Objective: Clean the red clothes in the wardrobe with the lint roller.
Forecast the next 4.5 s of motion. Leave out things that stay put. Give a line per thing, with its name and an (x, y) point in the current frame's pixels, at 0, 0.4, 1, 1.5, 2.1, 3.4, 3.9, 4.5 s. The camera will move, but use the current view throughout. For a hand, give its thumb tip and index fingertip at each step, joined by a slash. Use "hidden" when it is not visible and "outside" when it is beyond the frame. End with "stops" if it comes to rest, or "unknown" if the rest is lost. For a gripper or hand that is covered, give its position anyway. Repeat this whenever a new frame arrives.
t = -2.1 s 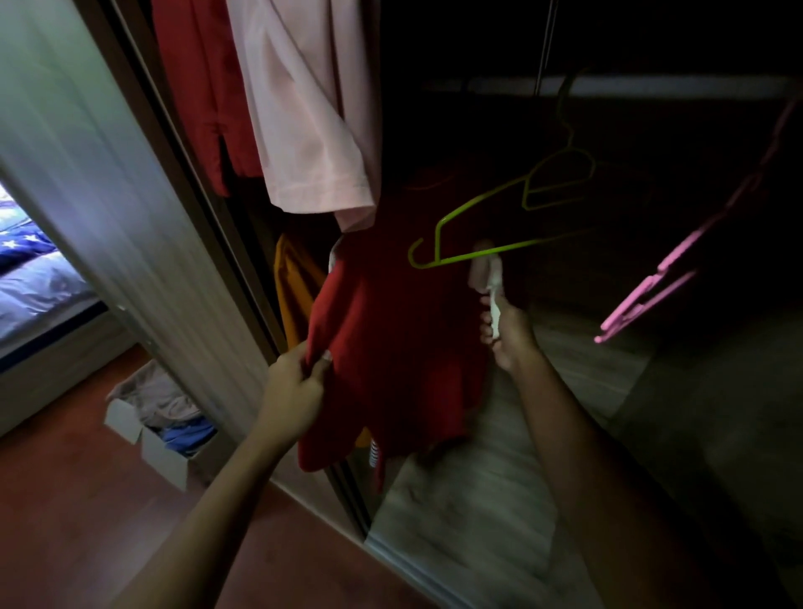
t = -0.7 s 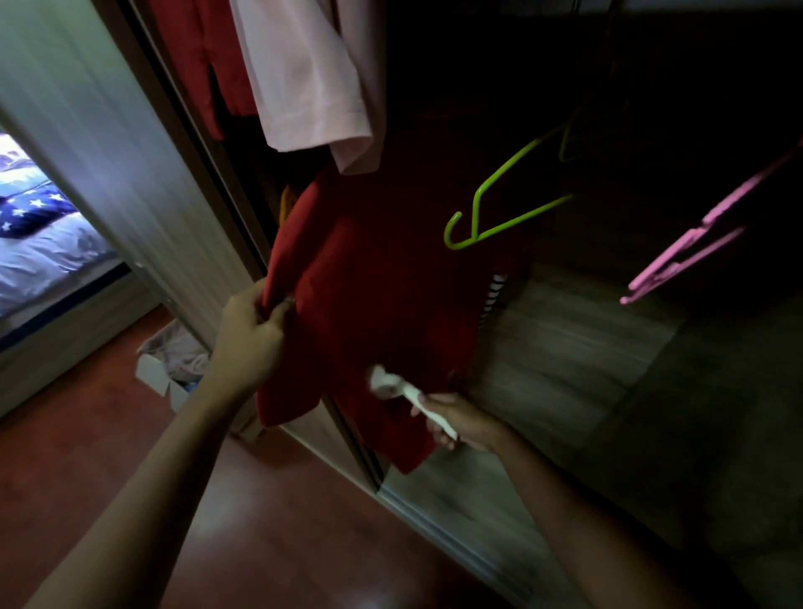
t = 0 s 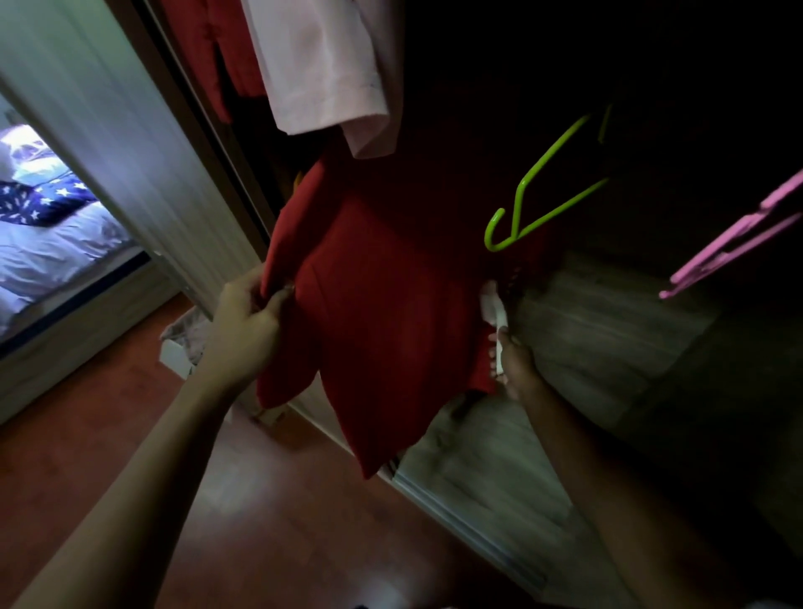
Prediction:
white lint roller: (498, 318) (415, 419) (511, 327) (414, 388) (396, 330) (543, 171) (431, 301) (519, 244)
red T-shirt: (391, 289) (389, 273) (401, 273) (412, 273) (408, 276) (403, 282) (390, 265) (412, 280)
left hand: (287, 284)/(305, 288) (286, 280)/(305, 283) (293, 284)/(302, 299) (316, 289)/(327, 297) (318, 286)/(328, 297) (316, 296)/(325, 311) (319, 293)/(331, 302) (322, 304)/(333, 317)
right hand: (500, 328)/(486, 340) (429, 428)/(425, 446) (509, 341)/(495, 350) (437, 393)/(437, 410) (421, 346)/(422, 365) (545, 185)/(521, 201) (451, 308)/(446, 331) (520, 254)/(502, 269)

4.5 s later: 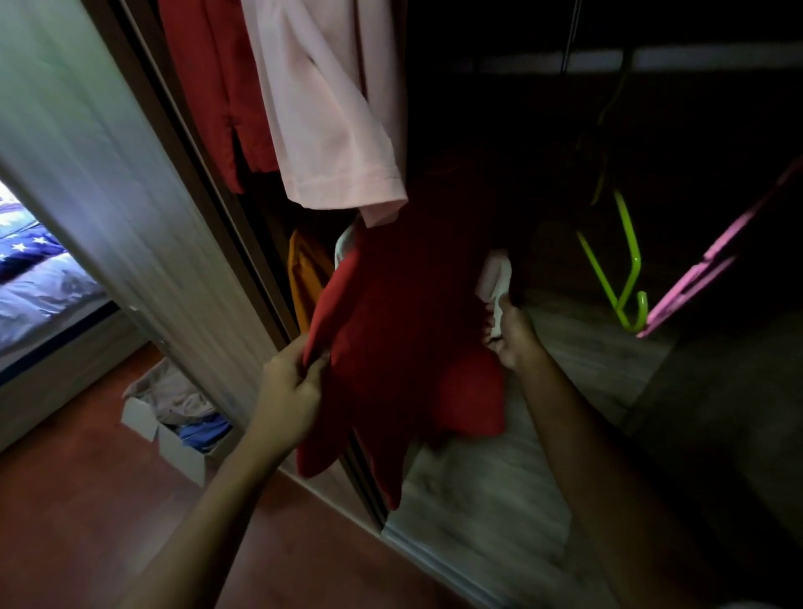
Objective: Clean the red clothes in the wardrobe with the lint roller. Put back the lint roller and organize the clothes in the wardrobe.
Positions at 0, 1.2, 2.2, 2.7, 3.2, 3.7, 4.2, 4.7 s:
white lint roller: (497, 286) (472, 352) (482, 307) (405, 418) (481, 525) hidden hidden hidden
red T-shirt: (408, 326) (392, 324) (403, 326) (414, 316) (504, 343) stops
left hand: (322, 353)/(336, 366) (312, 345)/(320, 349) (336, 348)/(349, 358) (359, 355)/(366, 375) (411, 461)/(428, 458) outside unknown
right hand: (499, 296)/(483, 310) (475, 359)/(462, 372) (483, 322)/(466, 332) (418, 418)/(413, 439) (515, 534)/(511, 543) outside unknown

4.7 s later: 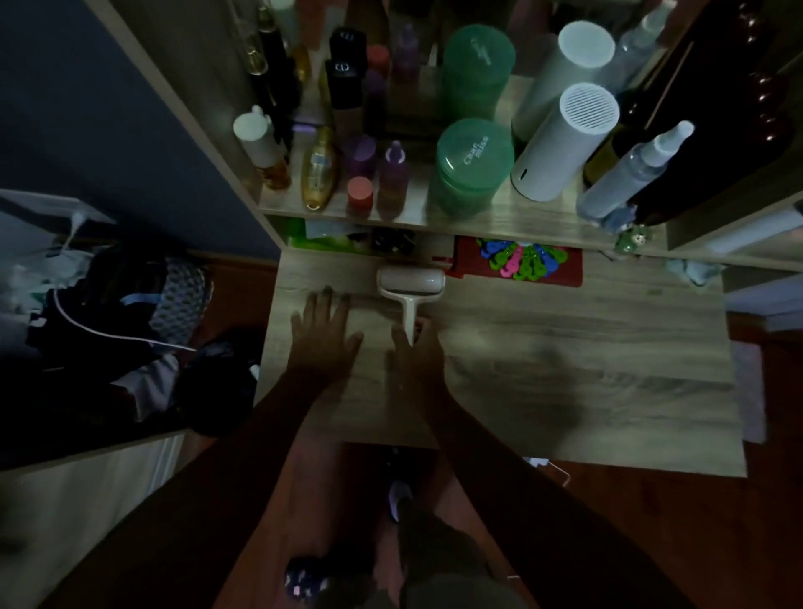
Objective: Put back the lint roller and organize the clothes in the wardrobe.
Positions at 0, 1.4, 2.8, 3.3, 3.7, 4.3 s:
white lint roller: (410, 291) outside hidden hidden hidden hidden
left hand: (360, 339)/(343, 301) outside unknown

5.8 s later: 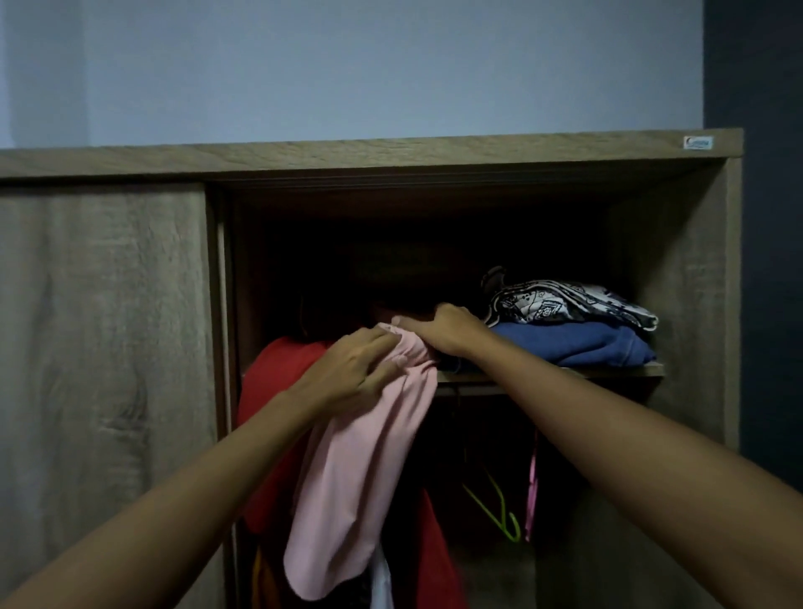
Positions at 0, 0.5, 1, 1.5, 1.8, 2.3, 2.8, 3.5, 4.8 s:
pink polo shirt: (361, 452) (434, 420) (402, 477) (392, 480) (397, 493) (450, 483) (464, 559) (447, 580) outside
left hand: (400, 362)/(396, 351) (344, 335)/(340, 348) (409, 365)/(382, 335) (409, 379)/(394, 339) (351, 328)/(354, 339) (355, 321)/(360, 306) (412, 360)/(414, 361) (364, 353)/(369, 372) (355, 490)/(356, 514)
right hand: (392, 316)/(427, 333) (427, 283)/(423, 264) (404, 452)/(402, 433) (423, 335)/(428, 283) (413, 351)/(416, 341) (467, 298)/(455, 279) (488, 347)/(481, 319) (477, 395)/(464, 372) (529, 495)/(523, 507)

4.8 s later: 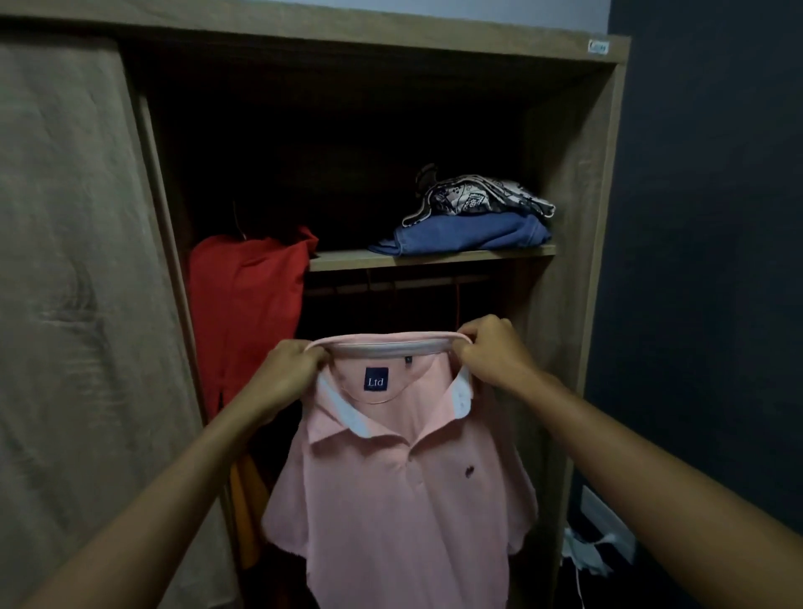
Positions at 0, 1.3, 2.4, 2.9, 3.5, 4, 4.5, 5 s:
pink polo shirt: (404, 483) (377, 496) (352, 582) outside (438, 605) outside outside outside
green plastic hanger: hidden (405, 357) (490, 318) (430, 418) (437, 446) (445, 460) (424, 453) (416, 427)
left hand: (322, 355)/(325, 373) (345, 363)/(338, 383) (372, 348)/(392, 368) (258, 434)/(285, 416) (357, 426)/(351, 426) (358, 434)/(349, 427) (377, 479)/(333, 487) (387, 428)/(346, 436)
right hand: (460, 344)/(455, 353) (416, 361)/(415, 364) (494, 339)/(446, 354) (457, 446)/(474, 436) (448, 445)/(454, 422) (446, 371)/(456, 389) (433, 358)/(439, 382) (445, 359)/(430, 342)

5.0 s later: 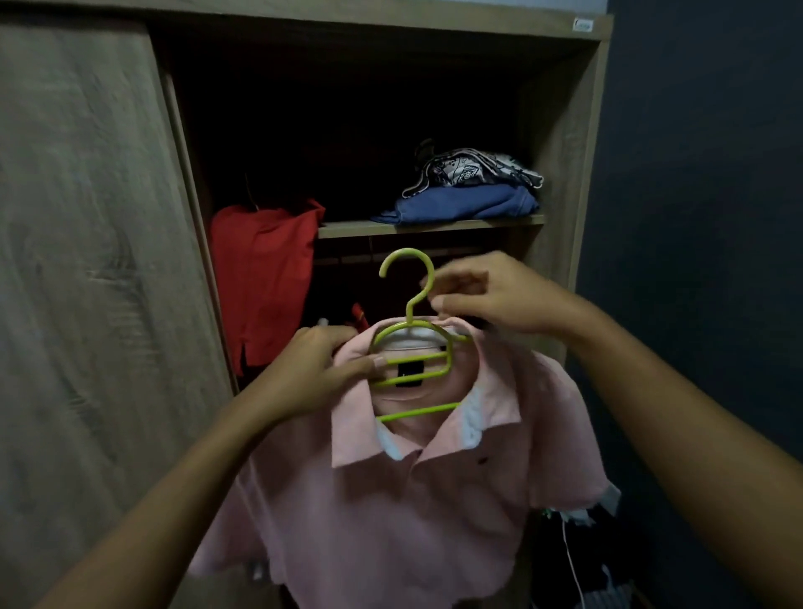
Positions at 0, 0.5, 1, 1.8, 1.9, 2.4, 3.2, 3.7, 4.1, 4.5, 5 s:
red T-shirt: (359, 315) (359, 315) (359, 315) (377, 399) (378, 400) (386, 394) (368, 391) (368, 391) hidden hidden hidden
pink polo shirt: (408, 496) (457, 499) (564, 477) (417, 394) (418, 396) (427, 401) (402, 383) stops
green plastic hanger: (412, 358) (433, 373) (460, 372) (405, 257) (402, 256) (399, 268) hidden hidden hidden hidden hidden
red polo shirt with striped trim: (263, 279) (263, 279) (263, 279) (263, 279) (263, 279) (263, 279) (290, 288) (301, 314) (313, 327) (335, 324) (354, 349)
left hand: (388, 360)/(354, 368) (397, 350)/(382, 353) (395, 334)/(377, 336) (363, 335)/(350, 328) (361, 337)/(347, 328) (377, 304)/(366, 300) (292, 218)/(267, 216) (323, 254)/(310, 245) (292, 240)/(272, 246) (275, 204)/(290, 240) (270, 229)/(274, 200)
right hand: (436, 303)/(424, 290) (485, 351)/(509, 362) (480, 359)/(502, 376) (406, 291)/(410, 300) (403, 287)/(403, 300) (394, 294)/(399, 307) (350, 218)/(354, 235) (289, 195)/(331, 175) (302, 221)/(300, 189) (314, 269)/(292, 226) (363, 242)/(364, 199)

